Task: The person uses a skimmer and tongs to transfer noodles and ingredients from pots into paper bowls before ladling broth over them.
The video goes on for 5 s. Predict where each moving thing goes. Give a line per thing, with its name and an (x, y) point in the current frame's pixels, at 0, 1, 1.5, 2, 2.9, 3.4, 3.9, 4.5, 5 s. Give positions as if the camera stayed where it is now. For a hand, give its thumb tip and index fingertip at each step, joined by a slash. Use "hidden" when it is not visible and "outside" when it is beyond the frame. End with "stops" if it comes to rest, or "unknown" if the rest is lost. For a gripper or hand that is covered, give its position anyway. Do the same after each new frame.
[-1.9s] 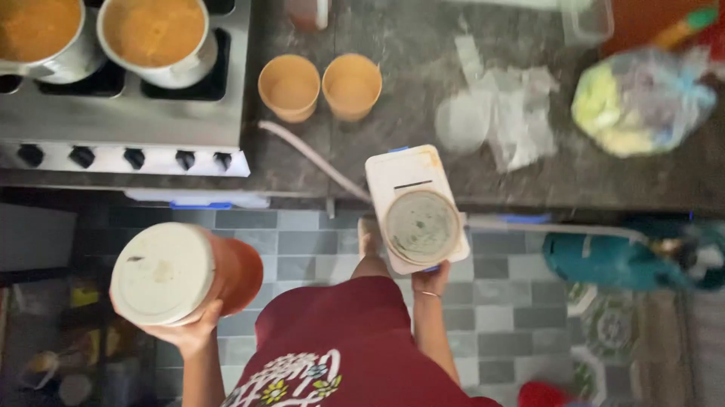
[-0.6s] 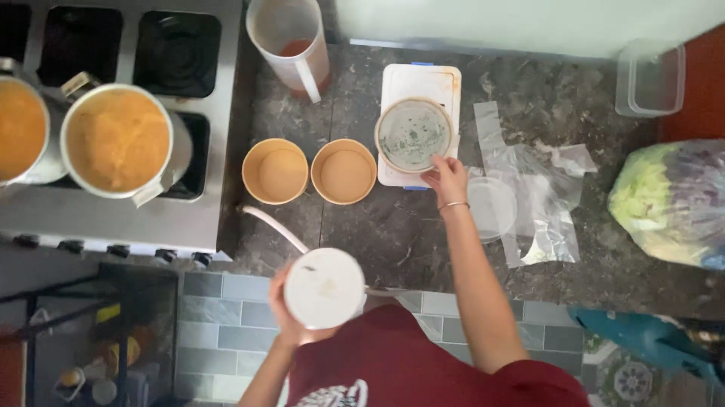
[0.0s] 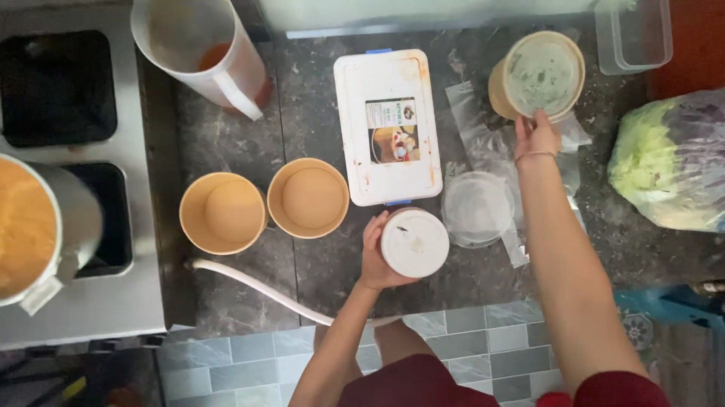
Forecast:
orange sauce jar with white lid: (410, 243) (365, 174) stops
paper tub with clear lid: (538, 77) (482, 37) stops
left hand: (421, 274)/(379, 225) (209, 384)/(174, 375) outside outside outside outside unknown
right hand: (542, 102)/(543, 100) (206, 351)/(203, 341) outside outside outside outside outside outside outside

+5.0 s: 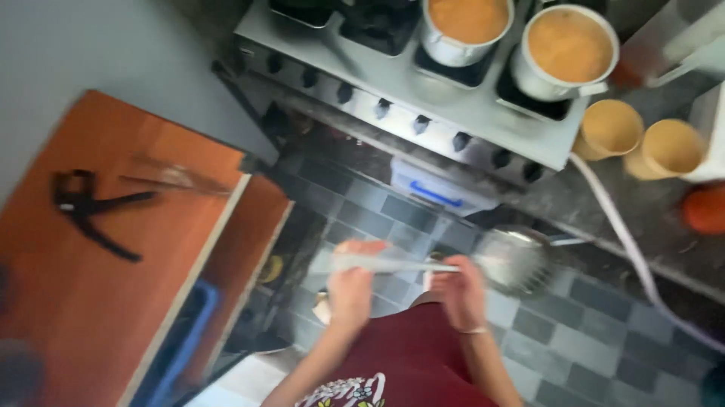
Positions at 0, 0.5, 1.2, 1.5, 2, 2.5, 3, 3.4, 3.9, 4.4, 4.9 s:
perforated metal skimmer: (453, 266) (325, 253) (291, 204) (311, 171) (371, 183) (409, 190) (428, 178) (443, 169) (392, 196) (393, 188) (388, 199)
metal tongs: (176, 181) (176, 181) (195, 155) (303, 151) (634, 104) (653, 119) (672, 126) (663, 129) (678, 124) (662, 129) (658, 129)
black stove knob: (501, 158) (501, 158) (501, 158) (501, 158) (501, 158) (522, 137) (548, 117) (586, 80) (643, 9) stops
black stove knob: (420, 125) (420, 125) (420, 125) (420, 125) (420, 125) (420, 125) (420, 125) (420, 125) (420, 125) (446, 94) (460, 78)
left hand: (373, 264)/(382, 248) (318, 335)/(314, 330) (236, 250)/(245, 248) (271, 192)/(273, 198) (459, 140)/(454, 141) (510, 157)/(484, 166) (506, 151)/(490, 170) (509, 157)/(500, 153) (417, 112)/(415, 134) (423, 109)/(426, 129) (425, 121)/(412, 125)
right hand: (464, 265)/(447, 263) (382, 205)/(376, 210) (239, 164)/(237, 163) (360, 166)/(353, 147) (653, 132)/(671, 128) (680, 147)/(687, 141) (694, 155)/(699, 151) (686, 157)/(689, 153) (694, 154)/(700, 148) (678, 158)/(687, 155) (676, 156)/(686, 151)

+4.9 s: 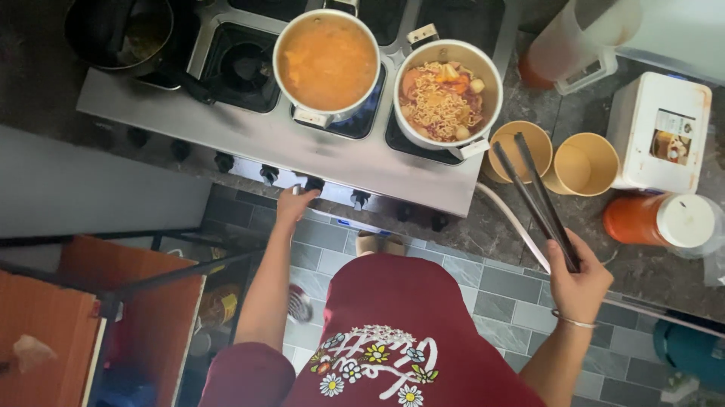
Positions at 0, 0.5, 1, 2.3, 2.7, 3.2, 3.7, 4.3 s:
perforated metal skimmer: (294, 288) (252, 258) (247, 300) (253, 298) (251, 261) (291, 263) (311, 273) (365, 270)
metal tongs: (538, 200) (520, 121) (516, 106) (483, 129) (509, 115) (493, 124) (417, 126) (496, 114)
left hand: (317, 192)/(307, 195) (304, 209)/(294, 200) (222, 253)/(219, 249) (217, 269)/(214, 265) (112, 356)/(156, 341) (203, 333)/(224, 328) (247, 322)/(258, 324) outside/(442, 396)
right hand: (553, 242)/(565, 230) (535, 148)/(554, 149) (533, 131)/(550, 121) (513, 155)/(524, 138) (521, 140)/(538, 123) (514, 144)/(528, 119) (428, 140)/(440, 131) (522, 132)/(519, 129)

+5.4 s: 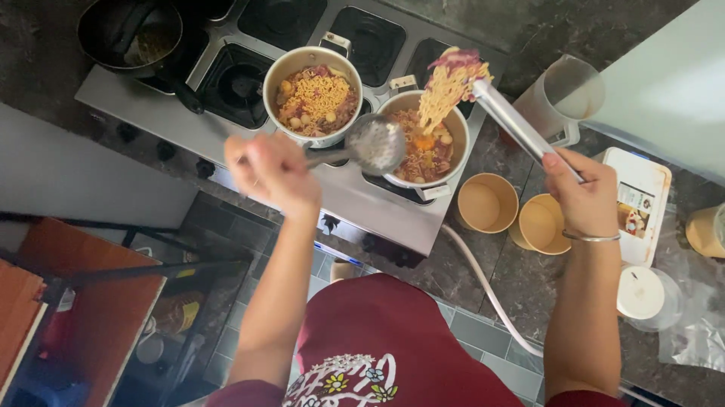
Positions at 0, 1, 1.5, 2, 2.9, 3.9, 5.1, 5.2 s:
perforated metal skimmer: (334, 157) (368, 142) (373, 143) (386, 142) (417, 152) (497, 196) (385, 118) (384, 117)
metal tongs: (523, 130) (481, 161) (491, 176) (542, 212) (569, 236) (636, 259) (471, 188) (484, 194)
left hand: (251, 143)/(264, 155) (229, 125)/(254, 140) (235, 126)/(262, 145) (237, 120)/(270, 155) (266, 109)/(293, 156) (458, 232)/(445, 237) (324, 238)/(342, 209) (316, 229)/(335, 206)
right hand: (548, 157)/(541, 155) (507, 188)/(518, 164) (516, 198)/(527, 180) (536, 236)/(558, 212) (567, 279)/(596, 267) (615, 306)/(606, 299) (489, 205)/(494, 199) (505, 213)/(507, 207)

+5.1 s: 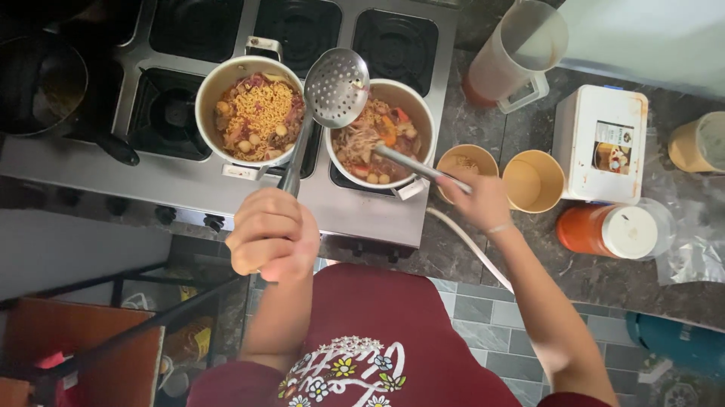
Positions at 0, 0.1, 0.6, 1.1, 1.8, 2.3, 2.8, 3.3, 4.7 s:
perforated metal skimmer: (306, 133) (305, 132) (300, 138) (313, 148) (324, 156) (330, 158) (332, 157) (326, 157) (324, 156)
metal tongs: (421, 168) (435, 171) (478, 142) (514, 93) (461, 145) (501, 150) (472, 142) (469, 132) (466, 149)
left hand: (272, 281)/(287, 238) (262, 273)/(280, 236) (257, 254)/(264, 227) (254, 194)/(265, 203) (190, 172)/(226, 183) (183, 184)/(236, 198) (188, 207)/(233, 207) (185, 207)/(231, 207) (174, 213)/(227, 211)
right hand: (442, 182)/(445, 174) (459, 186)/(460, 179) (516, 170)/(511, 163) (565, 130)/(550, 122) (478, 163)/(492, 142) (525, 173)/(536, 141) (486, 159)/(491, 138) (506, 157)/(509, 144) (496, 186)/(505, 171)

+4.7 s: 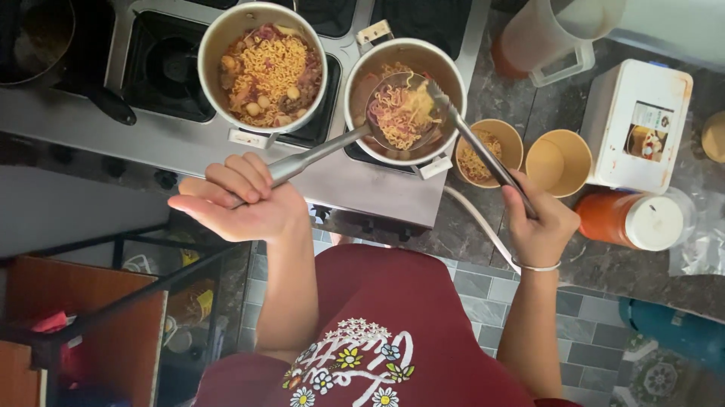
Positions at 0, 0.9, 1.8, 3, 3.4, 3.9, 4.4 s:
perforated metal skimmer: (328, 148) (317, 142) (467, 123) (347, 118) (318, 128) (317, 118) (339, 133)
metal tongs: (478, 145) (478, 153) (553, 198) (494, 173) (408, 115) (481, 130) (521, 77)
left hand: (169, 205)/(225, 203) (149, 209)/(207, 204) (428, 153)/(420, 153) (319, 260)/(312, 212) (286, 300)/(292, 244) (268, 262)/(285, 227) (298, 196)/(305, 189)
right hand: (506, 186)/(517, 171) (496, 188)/(510, 171) (559, 238)/(582, 229) (495, 186)/(507, 157) (414, 135)/(433, 123) (518, 156)/(518, 155) (577, 133)/(563, 149)

